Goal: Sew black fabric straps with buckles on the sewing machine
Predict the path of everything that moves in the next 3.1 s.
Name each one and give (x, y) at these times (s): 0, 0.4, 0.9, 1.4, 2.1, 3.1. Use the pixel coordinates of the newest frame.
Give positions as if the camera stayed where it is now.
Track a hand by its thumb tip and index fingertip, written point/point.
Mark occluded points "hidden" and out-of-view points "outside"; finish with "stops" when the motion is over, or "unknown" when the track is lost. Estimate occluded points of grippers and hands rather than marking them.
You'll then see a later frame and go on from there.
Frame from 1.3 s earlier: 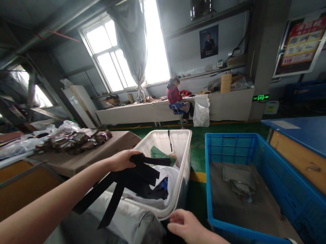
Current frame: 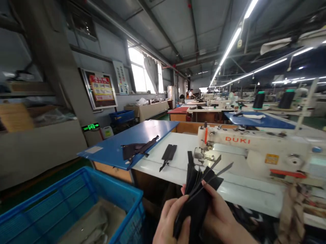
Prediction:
bundle of black fabric straps: (196, 198) (227, 173) (228, 164) (227, 165) (226, 164) (233, 168)
left hand: (191, 209)/(194, 193) (222, 176)/(217, 168) (224, 157)/(222, 160) (223, 163)/(220, 165) (218, 157)/(219, 161) (219, 157)/(218, 154)

